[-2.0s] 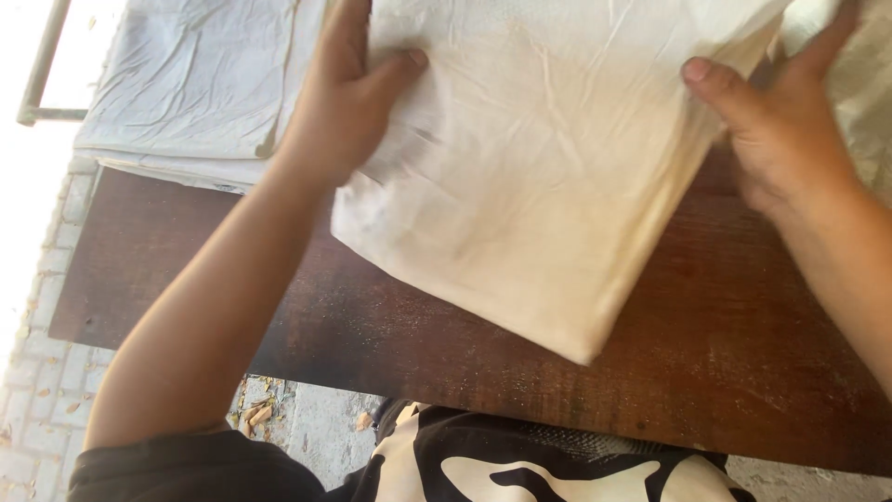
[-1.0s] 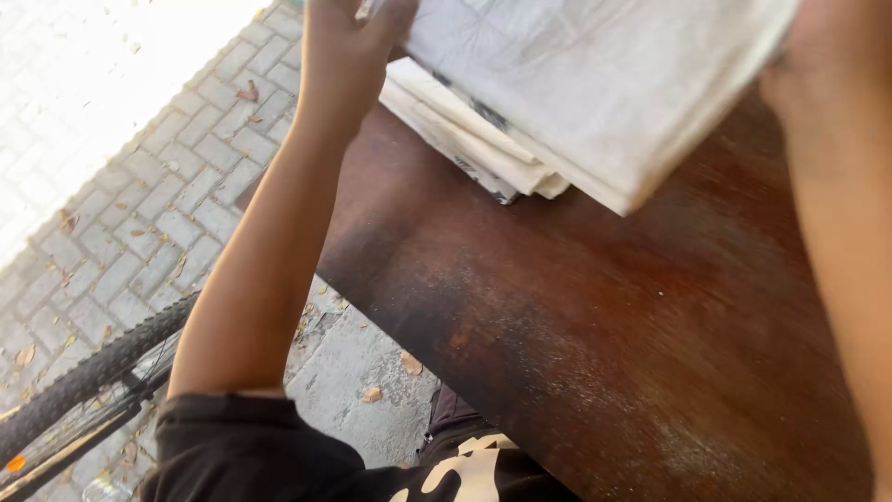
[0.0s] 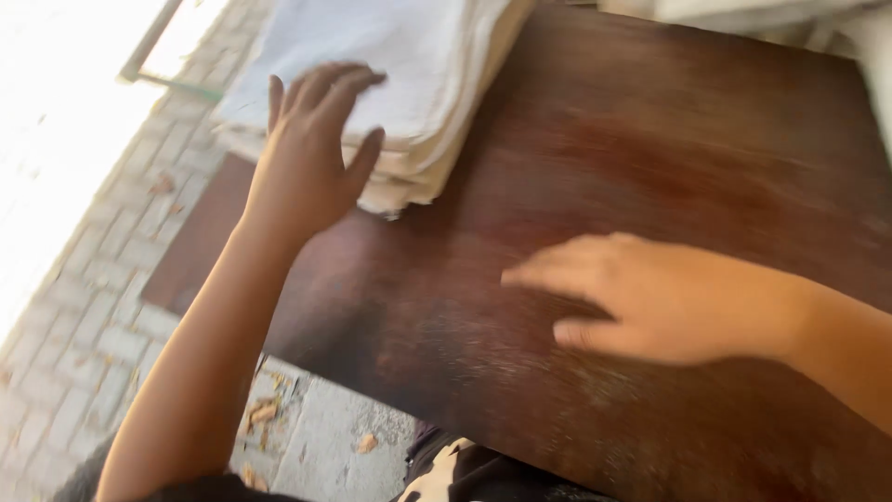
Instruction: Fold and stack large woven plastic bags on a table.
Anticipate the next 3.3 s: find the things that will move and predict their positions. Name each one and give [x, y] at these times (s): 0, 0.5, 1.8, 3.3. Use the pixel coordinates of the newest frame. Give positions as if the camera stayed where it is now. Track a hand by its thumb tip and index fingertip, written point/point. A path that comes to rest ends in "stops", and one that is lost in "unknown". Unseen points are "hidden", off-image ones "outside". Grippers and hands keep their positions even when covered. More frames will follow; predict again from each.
left hand: [378, 134]/[378, 79] outside outside [611, 346]/[656, 249]
right hand: [557, 323]/[517, 263] outside unknown

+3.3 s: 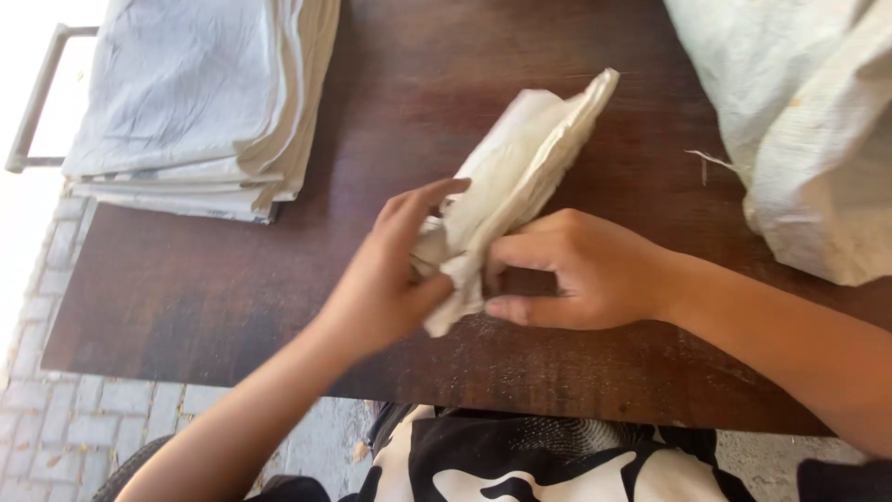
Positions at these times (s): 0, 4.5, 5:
wrinkled cream woven bag: [509, 188] [507, 149] [531, 196]
left hand: [454, 279]/[465, 183] [428, 78]/[422, 37] [455, 323]/[457, 235]
right hand: [496, 313]/[499, 303] [557, 188]/[546, 103] [606, 228]/[570, 147]

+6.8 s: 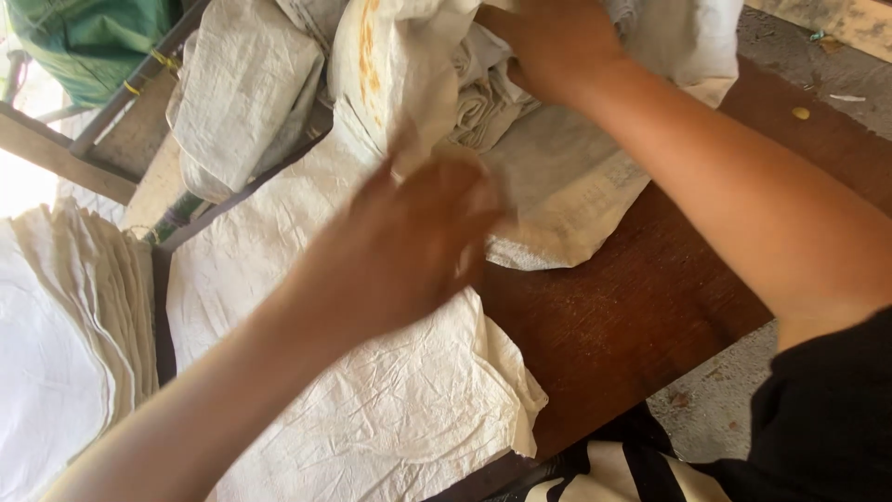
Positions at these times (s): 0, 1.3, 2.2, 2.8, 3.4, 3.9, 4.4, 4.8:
white woven bag with green stripe: hidden [326, 111] [218, 244] [327, 317] [307, 324] [286, 336] [290, 339] [286, 315]
left hand: [479, 252]/[498, 206] [336, 115]/[331, 58] [216, 242]/[238, 207] [274, 384]/[312, 343] [276, 416]/[273, 378] [236, 423]/[228, 400] [219, 399]/[160, 350] [184, 365]/[176, 349]

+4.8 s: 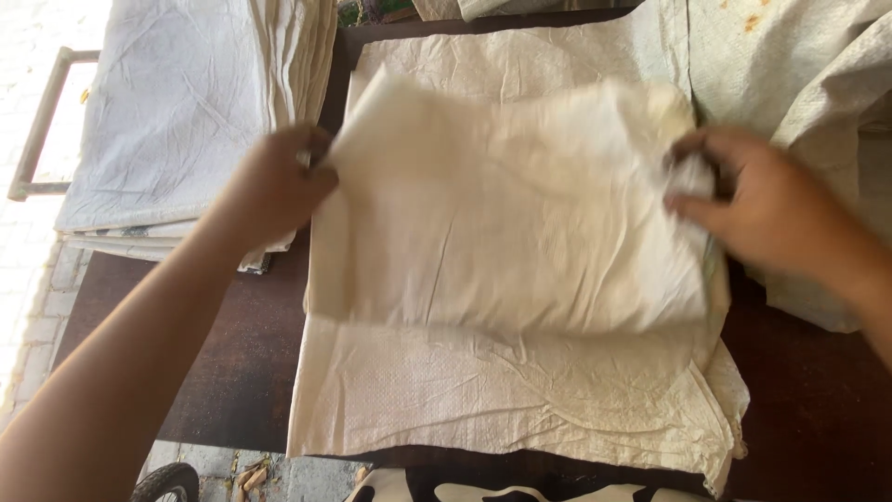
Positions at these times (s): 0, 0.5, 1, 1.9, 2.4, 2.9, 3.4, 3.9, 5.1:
wrinkled cream woven bag: [516, 370] [516, 370] [516, 370] [516, 370] [516, 370] [459, 264] [446, 220] [445, 222] [510, 299]
white woven bag with green stripe: [509, 209] [504, 112] [525, 133] [536, 133] [541, 133] [501, 114] [486, 99] stops
left hand: [338, 178]/[332, 155] [354, 65]/[351, 42] [300, 94]/[306, 102] [334, 198]/[313, 155] [363, 186]/[355, 161] [349, 346]/[338, 304] [317, 359]/[325, 308] [303, 365]/[324, 318] [345, 223]/[366, 211]
right hand: [672, 206]/[680, 173] [646, 105]/[658, 53] [670, 87]/[690, 38] unknown

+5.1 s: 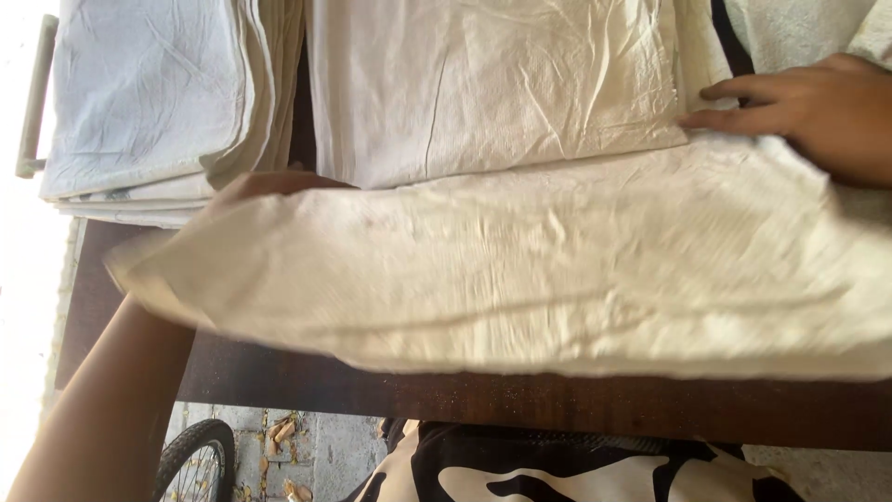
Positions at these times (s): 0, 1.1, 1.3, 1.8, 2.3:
wrinkled cream woven bag: [516, 258] [509, 72] [516, 78] [480, 113] [498, 117]
left hand: [333, 185]/[355, 171] [336, 126]/[313, 117] [380, 181]/[343, 104] [472, 292]/[474, 245] [400, 171]/[368, 140]
right hand: [769, 114]/[677, 115] [545, 179]/[481, 138] [549, 177]/[488, 138] [591, 129]/[561, 121] [601, 132]/[634, 72]

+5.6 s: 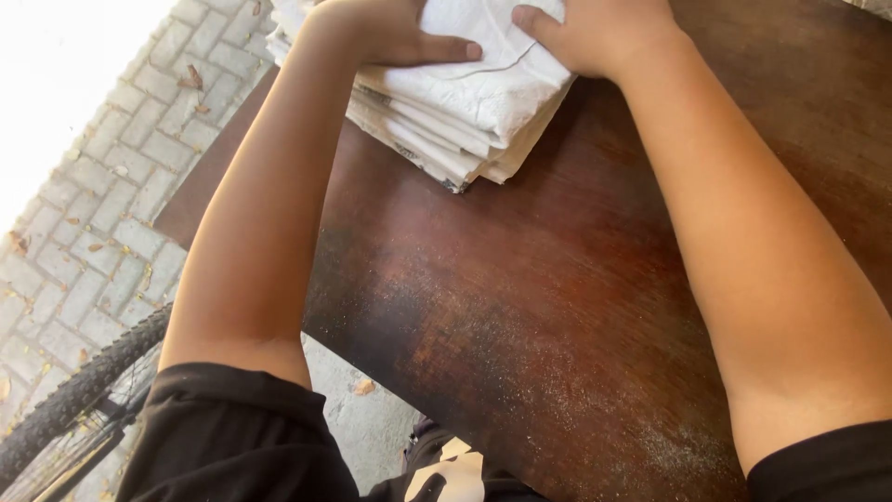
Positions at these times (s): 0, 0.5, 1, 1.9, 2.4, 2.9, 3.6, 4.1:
wrinkled cream woven bag: hidden hidden [499, 9] outside stops

